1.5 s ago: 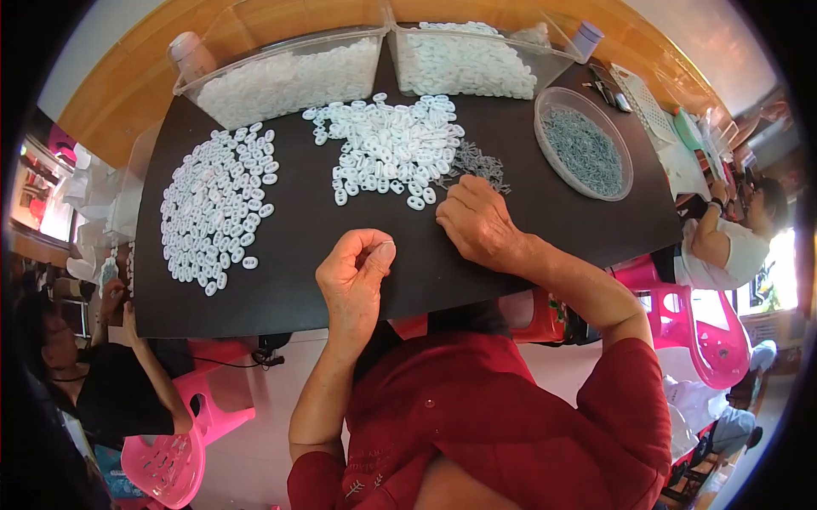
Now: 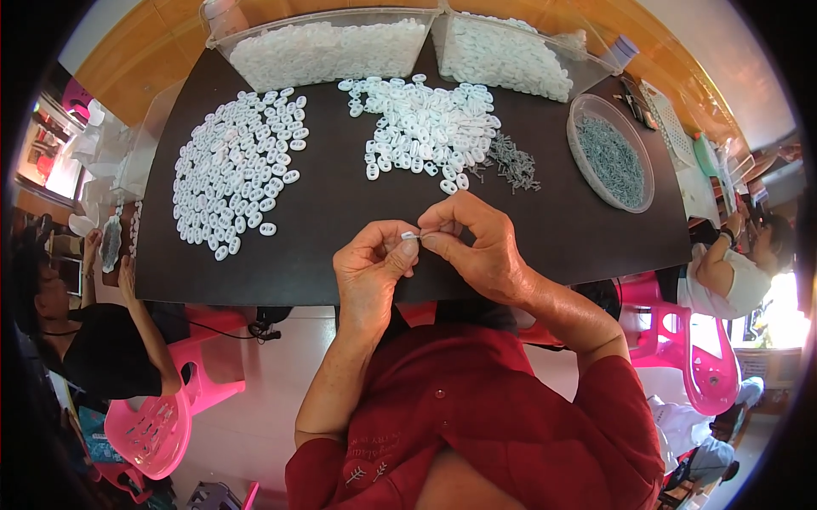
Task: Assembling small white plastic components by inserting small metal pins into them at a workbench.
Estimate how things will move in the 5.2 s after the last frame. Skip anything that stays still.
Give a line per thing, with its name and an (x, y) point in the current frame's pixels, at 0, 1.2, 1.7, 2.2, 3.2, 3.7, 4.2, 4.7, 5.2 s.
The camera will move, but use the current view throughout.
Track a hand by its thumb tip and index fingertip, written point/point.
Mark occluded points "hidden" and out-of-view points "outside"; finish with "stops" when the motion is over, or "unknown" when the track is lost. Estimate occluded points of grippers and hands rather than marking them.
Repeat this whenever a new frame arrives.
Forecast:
white oval plastic piece: (408, 236) (398, 231) (386, 227) (389, 227) (387, 213) (384, 217) (387, 223) stops
small grey pin: (420, 236) (406, 232) (398, 228) (401, 227) (398, 211) (396, 214) (398, 220) (394, 223) hidden
white oval plastic piece: (448, 186) (448, 186) (448, 186) (441, 198) (409, 220) (409, 213) (405, 213) (399, 215) (393, 219)
left hand: (415, 241)/(414, 230) (399, 231)/(402, 226) (384, 229)/(388, 221) (390, 227)/(392, 218) (386, 212)/(390, 207) (382, 217)/(385, 207) (385, 227)/(386, 213) stops
right hand: (430, 238)/(430, 224) (417, 232)/(414, 221) (477, 184)/(476, 175) (461, 200)/(449, 193) (415, 212)/(411, 216) (416, 212)/(407, 206) (414, 210)/(402, 202) (409, 212)/(400, 205) (405, 217)/(399, 211)

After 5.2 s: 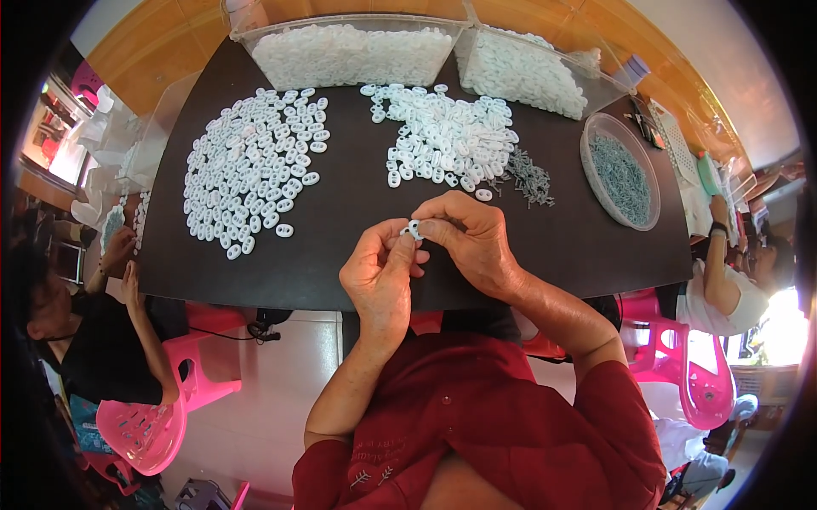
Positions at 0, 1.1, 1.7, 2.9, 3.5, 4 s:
white oval plastic piece: (407, 232) (417, 236) (424, 244) (414, 260) (414, 252) (425, 258)
white oval plastic piece: (415, 228) (421, 233) (425, 235) (415, 251) (420, 244) (430, 250)
left hand: (408, 234)/(409, 223) (412, 232)/(416, 221) (413, 238)/(413, 218) (396, 263)/(406, 244) (392, 247)/(407, 238) (406, 266)/(414, 251)
right hand: (425, 226)/(420, 220) (429, 242)/(423, 225) (428, 254)/(432, 223) (414, 259)/(423, 240) (411, 255)/(423, 234) (424, 267)/(432, 237)

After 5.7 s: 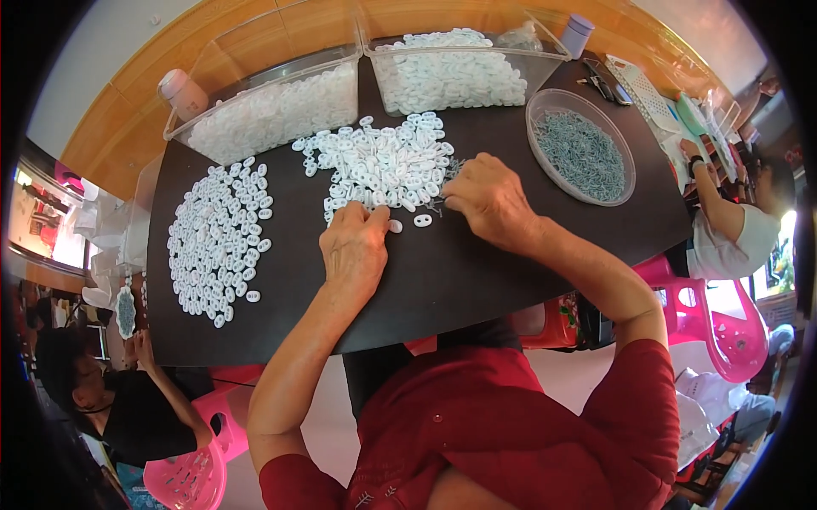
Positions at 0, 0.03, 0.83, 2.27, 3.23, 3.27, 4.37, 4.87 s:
white oval plastic piece: hidden hidden (388, 254) (365, 274) (356, 271) (358, 270) (354, 277) (352, 280)
white oval plastic piece: (423, 219) (423, 219) (423, 219) (423, 219) (420, 227) (417, 232) (367, 263) (359, 272)
left hand: (382, 225)/(384, 214) (381, 225)/(384, 214) (380, 247)/(387, 244) (367, 275)/(371, 271) (359, 271)/(363, 266) (359, 270)/(364, 264) (360, 278)/(361, 269) (355, 280)/(351, 264)
right hand: (454, 199)/(455, 194) (453, 202)/(452, 197) (421, 240)/(419, 236) (380, 274)/(377, 262) (431, 225)/(426, 223) (425, 228)/(421, 225) (375, 260)/(368, 259) (372, 269)/(360, 264)

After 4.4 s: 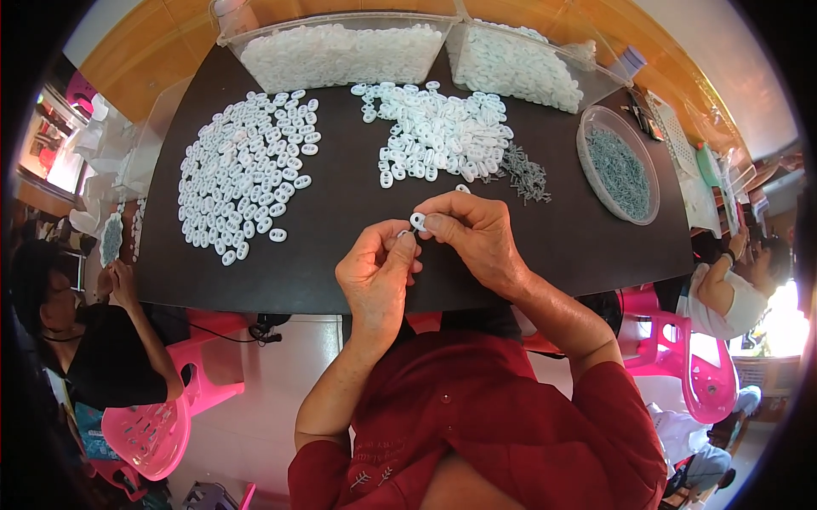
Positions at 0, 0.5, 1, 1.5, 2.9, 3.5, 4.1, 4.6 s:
white oval plastic piece: (403, 233) (403, 235) (409, 236) (412, 239) (407, 258) (414, 244) hidden hidden
white oval plastic piece: (419, 222) (408, 229) (405, 229) (410, 229) (405, 251) (413, 238) hidden hidden
left hand: (411, 235)/(412, 227) (407, 235)/(403, 218) (401, 236)/(396, 212) (398, 236)/(400, 219) (389, 254)/(397, 242) (395, 242)/(407, 228) (434, 199)/(439, 185) (437, 200)/(453, 190)
right hand: (430, 220)/(421, 218) (424, 229)/(412, 221) (416, 253)/(405, 218) (419, 248)/(417, 220) (404, 263)/(412, 235) (419, 252)/(420, 240) (564, 32)/(567, 22) (507, 188)/(494, 184)

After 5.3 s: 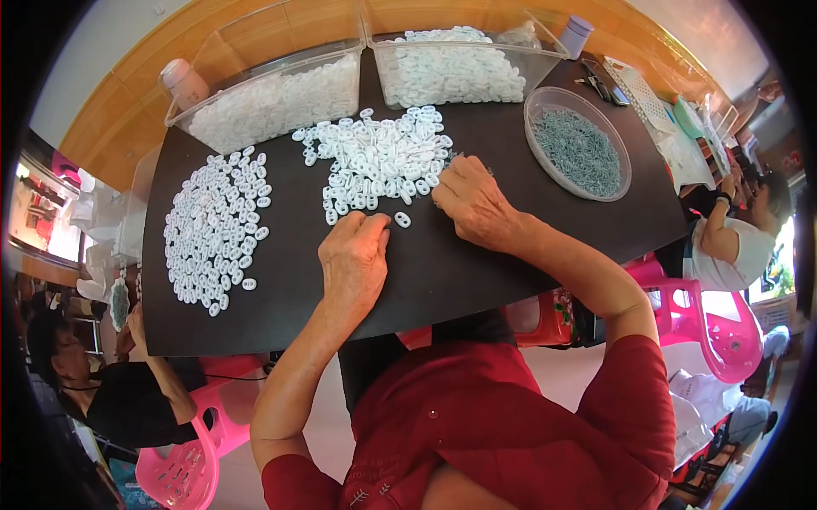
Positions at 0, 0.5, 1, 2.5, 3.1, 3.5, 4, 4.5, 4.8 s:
small grey pin: hidden (428, 207) hidden (431, 216) (409, 237) (378, 250) (372, 253) (365, 257) (367, 258)
left hand: (383, 232)/(386, 219) (402, 221)/(405, 207) (355, 225)/(352, 211) (354, 230)/(357, 224) (362, 240)/(357, 237) (365, 249)/(365, 247) (354, 254)/(357, 248) (359, 261)/(360, 253) (360, 262)/(362, 253)
right hand: (450, 200)/(448, 202) (439, 206)/(442, 203) (442, 201)/(444, 198) (439, 216)/(436, 207) (417, 238)/(413, 227) (388, 248)/(384, 233) (375, 250)/(369, 241) (378, 252)/(372, 241) (379, 256)/(373, 243)

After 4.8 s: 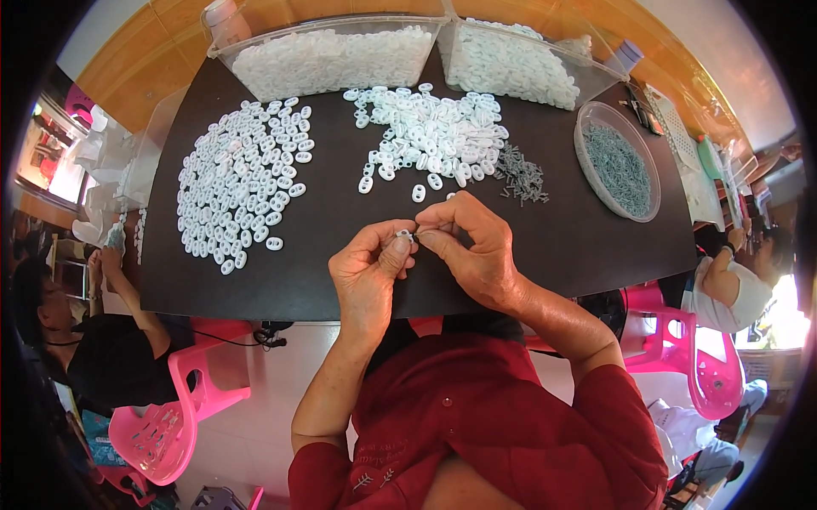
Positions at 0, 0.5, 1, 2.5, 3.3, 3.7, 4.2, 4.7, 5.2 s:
white oval plastic piece: (403, 235) (402, 239) (403, 240) (385, 231) (383, 230) (382, 233) (384, 234) (385, 233) (392, 232)
small grey pin: (415, 235) (411, 238) (412, 238) (395, 228) (394, 227) (392, 228) (391, 232) hidden hidden
white oval plastic piece: (419, 193) (419, 193) (419, 193) (418, 193) (410, 214) (403, 219) (396, 223) stops
left hand: (409, 237)/(409, 229) (408, 239)/(411, 233) (409, 240)/(412, 235) (386, 232)/(389, 219) (385, 232)/(389, 220) (383, 235)/(386, 223) (386, 236)/(391, 226) (388, 234)/(384, 213) (384, 229)/(383, 211)
right hand: (428, 234)/(425, 220) (424, 238)/(419, 225) (424, 238)/(419, 225) (432, 193)/(427, 184) (415, 208)/(405, 206) (413, 218)/(403, 210) (406, 220)/(396, 214) (403, 225)/(394, 219) (407, 241)/(389, 214)

